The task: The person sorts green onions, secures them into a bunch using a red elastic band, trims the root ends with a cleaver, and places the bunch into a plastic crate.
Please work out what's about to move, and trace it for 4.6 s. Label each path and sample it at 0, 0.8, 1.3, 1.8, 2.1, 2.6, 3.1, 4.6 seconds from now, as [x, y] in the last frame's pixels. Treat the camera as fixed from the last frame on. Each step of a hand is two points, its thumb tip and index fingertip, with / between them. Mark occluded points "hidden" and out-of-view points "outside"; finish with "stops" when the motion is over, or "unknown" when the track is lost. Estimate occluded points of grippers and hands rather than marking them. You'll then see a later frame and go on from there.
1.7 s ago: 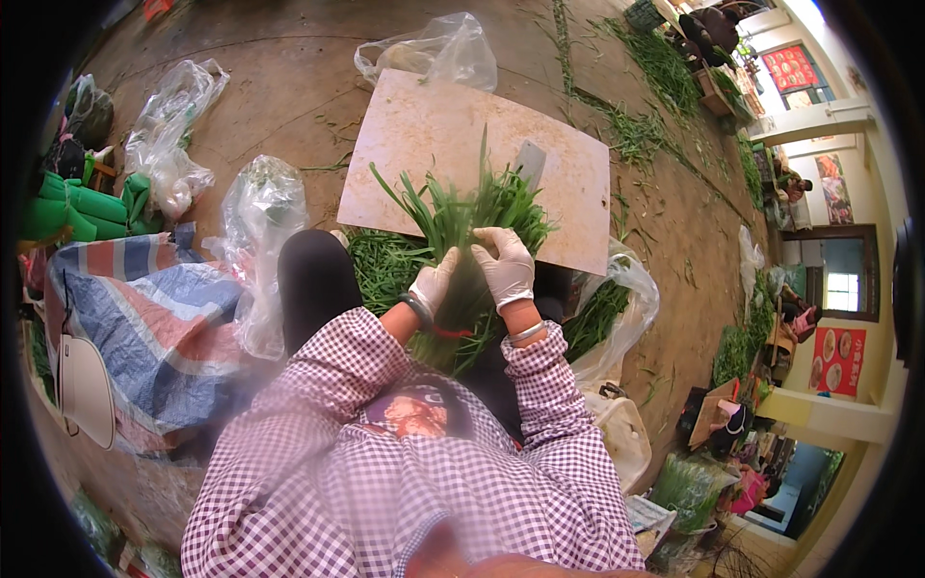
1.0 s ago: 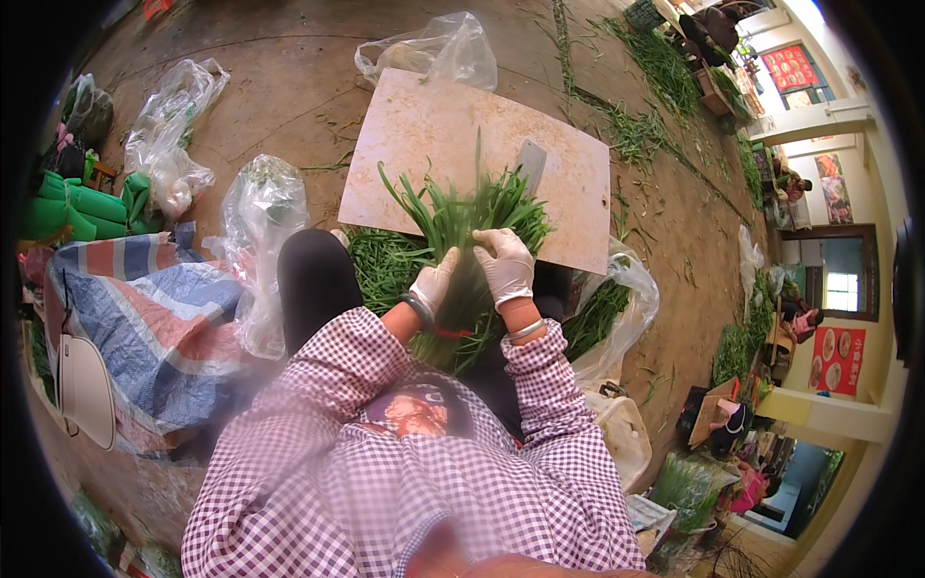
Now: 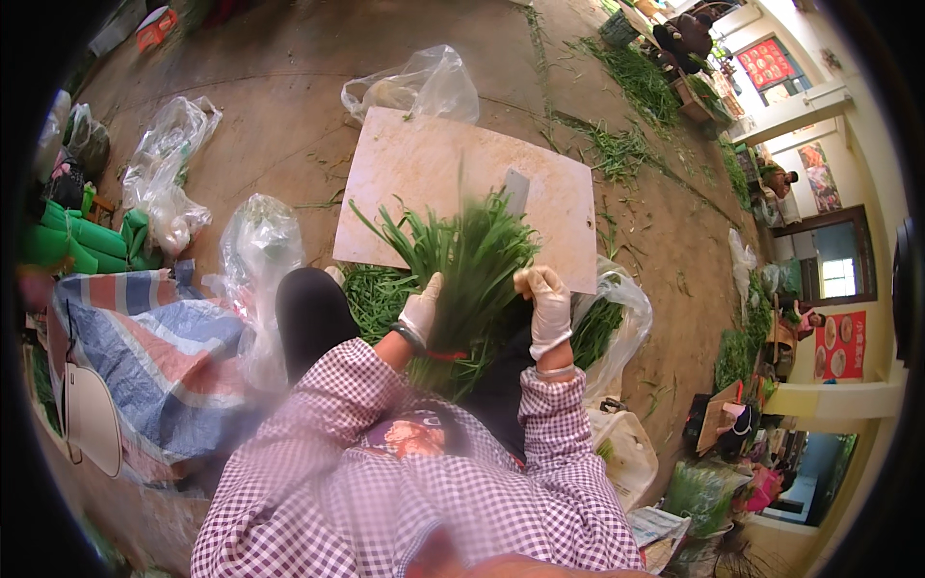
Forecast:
bunch of green onions with red band: [462, 289] [437, 277] [426, 276] [385, 202] [389, 222] stops
cleaver with black handle: [515, 195] [515, 195] [515, 195] [515, 195] [515, 195] [515, 195] [521, 214] [538, 251]
left hand: [450, 273]/[460, 291] [427, 264]/[454, 261] [406, 258]/[434, 253] [301, 183]/[326, 165] [370, 194]/[361, 173] [455, 248]/[459, 197] [460, 244]/[460, 214] [443, 257]/[446, 220]
right hand: [531, 275]/[526, 279] [436, 316]/[463, 260] [441, 343]/[456, 289] [414, 236]/[421, 194] [406, 247]/[407, 204] [479, 266]/[501, 249] [491, 248]/[510, 230] [491, 293]/[505, 276]

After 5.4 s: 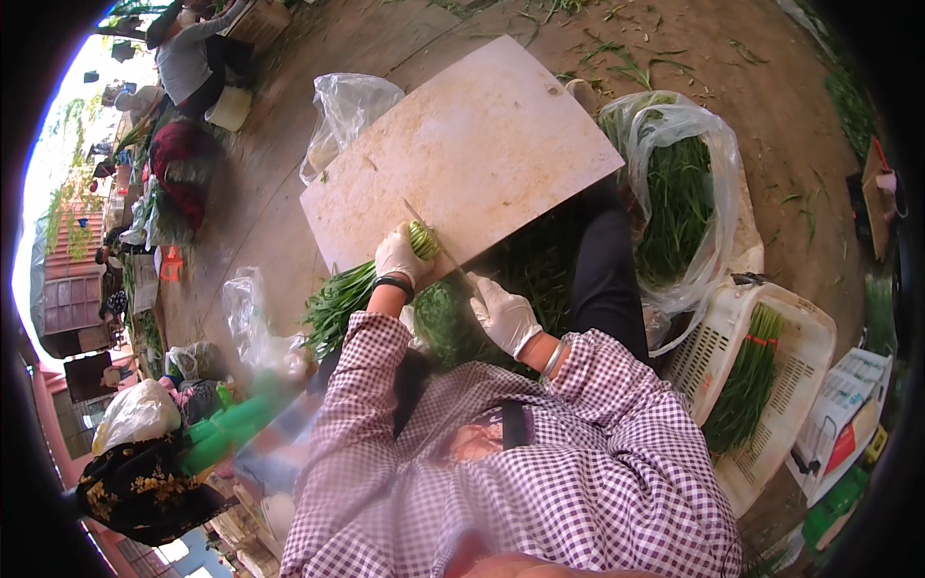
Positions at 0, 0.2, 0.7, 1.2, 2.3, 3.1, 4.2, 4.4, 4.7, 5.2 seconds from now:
bunch of green onions with red band: [361, 285] [360, 284] [359, 286] [359, 288] [361, 290] [356, 291] [416, 359] [423, 363] [440, 369] [444, 366]
cleaver with black handle: [438, 243] [437, 254] [440, 259] [441, 260] [425, 236] [415, 228] [466, 193] [467, 198] stops
left hand: [431, 258]/[409, 232] [431, 255]/[407, 232] [431, 260]/[407, 232] [433, 260]/[406, 230] [429, 254]/[406, 234] [427, 256]/[405, 231] [390, 360]/[398, 303] [396, 356]/[409, 303] [412, 341]/[425, 312] [427, 344]/[439, 312]
right hand: [473, 298]/[472, 274] [472, 305]/[470, 282] [472, 304]/[469, 280] [473, 304]/[473, 289] [459, 275]/[462, 275] [454, 268]/[455, 265] [486, 239]/[482, 207] [484, 242]/[477, 214] [404, 347]/[381, 333] [457, 258]/[446, 246]

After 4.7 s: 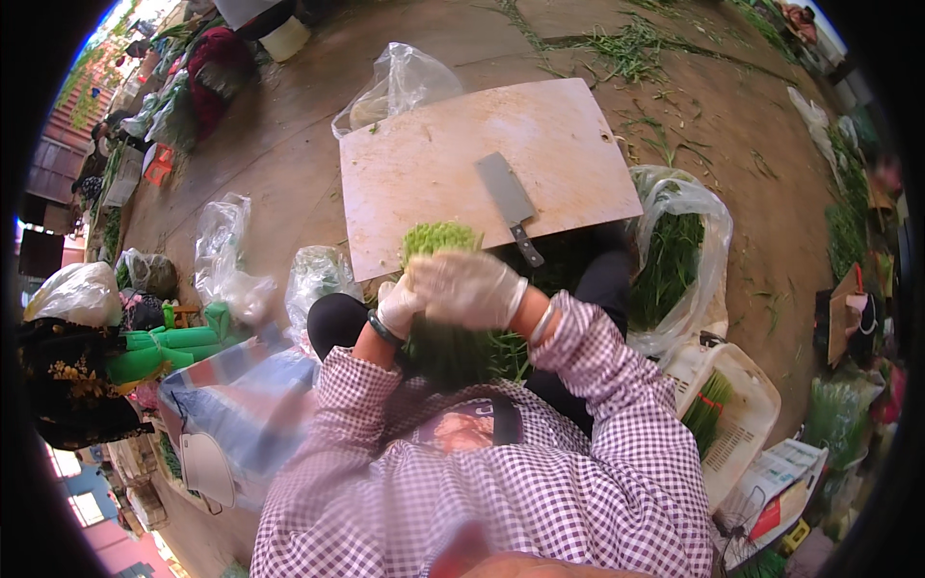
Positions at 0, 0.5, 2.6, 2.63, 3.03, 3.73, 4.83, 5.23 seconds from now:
bunch of green onions with red band: [448, 332] [459, 327] [655, 301] [660, 306] [685, 354] [666, 352] [654, 347] [654, 340]
left hand: [434, 295]/[448, 276] [455, 299]/[468, 277] [632, 291]/[640, 292] [637, 293]/[645, 295] [665, 341]/[671, 338] [652, 330]/[660, 332] [641, 321]/[651, 327] [640, 323]/[649, 326]
right hand: [436, 293]/[420, 272] [516, 228]/[510, 215] [653, 335]/[660, 317] [664, 338]/[670, 321] [692, 381]/[694, 368] [687, 347]/[689, 336] [668, 332]/[666, 318] [674, 325]/[672, 321]

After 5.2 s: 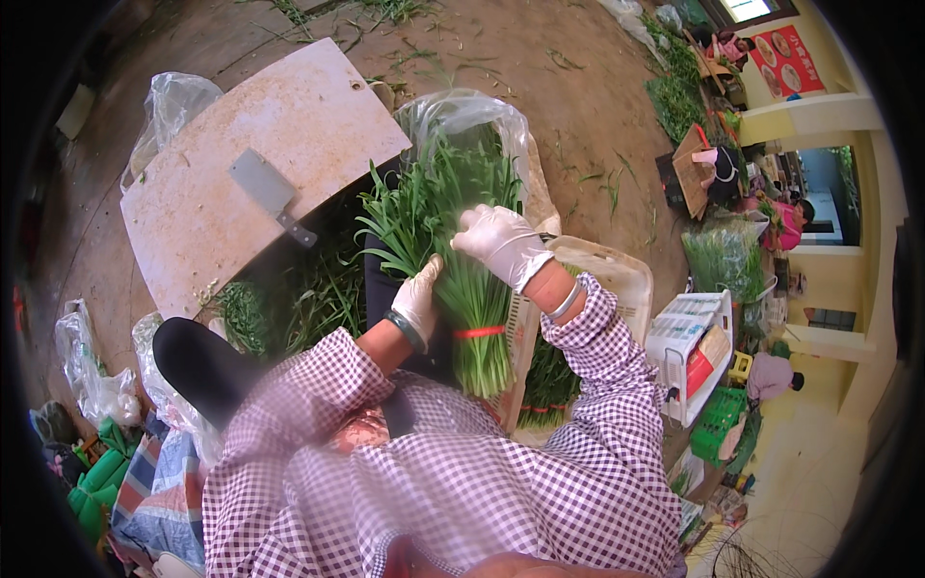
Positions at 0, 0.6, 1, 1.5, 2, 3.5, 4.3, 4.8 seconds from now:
bunch of green onions with red band: [462, 267] [461, 238] [462, 220] [467, 260] [467, 256] [457, 240] [331, 350] [319, 359]
left hand: [437, 256]/[453, 255] [426, 255]/[440, 255] [432, 255]/[445, 256] [440, 257]/[455, 256] [444, 261]/[454, 254] [434, 213]/[442, 211] [301, 361]/[298, 352] [297, 373]/[292, 365]
right hand: [471, 246]/[467, 242] [416, 289]/[416, 281] [408, 270]/[397, 242] [505, 165]/[511, 163] [507, 183]/[513, 177] [531, 170]/[525, 156] [351, 265]/[352, 250] [313, 290]/[314, 283]

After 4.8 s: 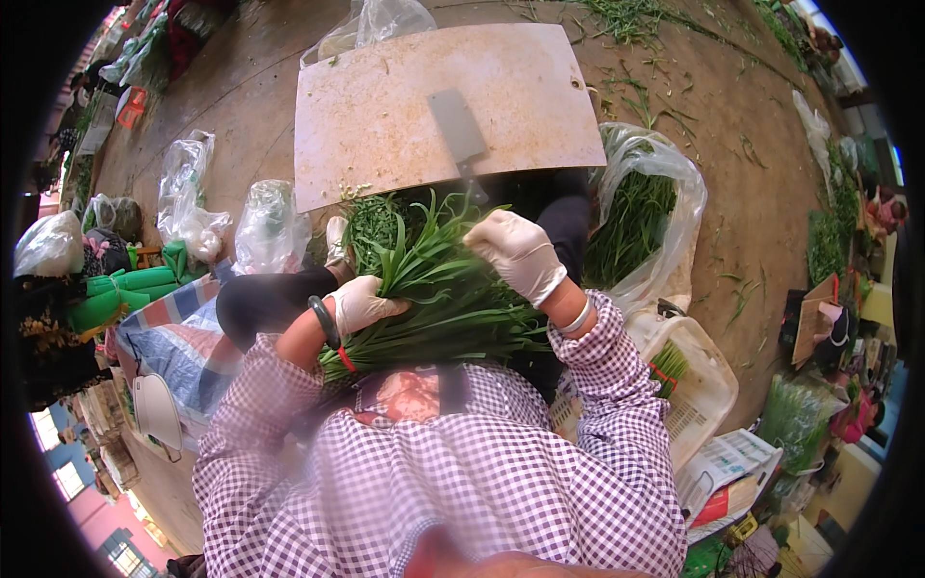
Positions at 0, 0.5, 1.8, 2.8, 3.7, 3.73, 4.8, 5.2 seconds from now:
left hand: [406, 306]/[404, 297] [409, 308]/[408, 299] [412, 315]/[410, 302] [403, 290]/[396, 299] [403, 288]/[400, 299] [403, 288]/[400, 299] [412, 294]/[404, 303] [418, 319]/[413, 303]
right hand: [472, 245]/[477, 239] [464, 233]/[467, 217] [465, 259]/[455, 247] [477, 263]/[475, 253] [484, 256]/[485, 250] [483, 257]/[484, 250] [506, 218]/[509, 221] [512, 216]/[517, 210]

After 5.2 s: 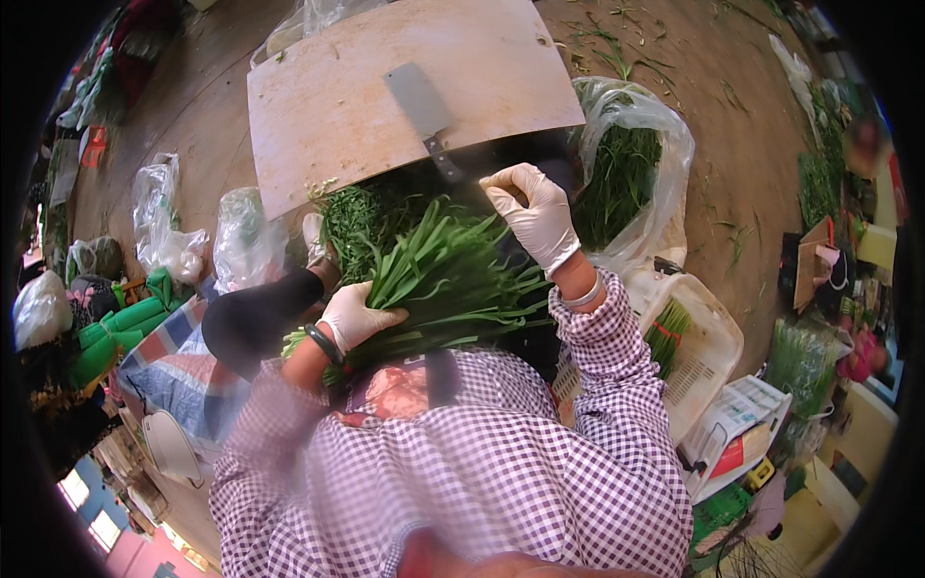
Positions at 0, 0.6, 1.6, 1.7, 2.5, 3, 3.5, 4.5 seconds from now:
bunch of green onions with red band: [426, 296] [393, 264] [450, 239] [450, 238] [439, 242] [439, 244] [445, 246] [448, 246]
left hand: [404, 314]/[397, 296] [360, 270]/[365, 260] [416, 273]/[409, 228] [425, 265]/[425, 228] [413, 235]/[425, 239] [412, 236]/[424, 242] [421, 239]/[431, 244] [424, 236]/[432, 250]
right hand: [489, 195]/[493, 187] [434, 347]/[440, 335] [469, 254]/[441, 240] [477, 254]/[448, 240] [497, 202]/[491, 192] [484, 197]/[489, 187] [486, 182]/[491, 173] [477, 176]/[484, 165]

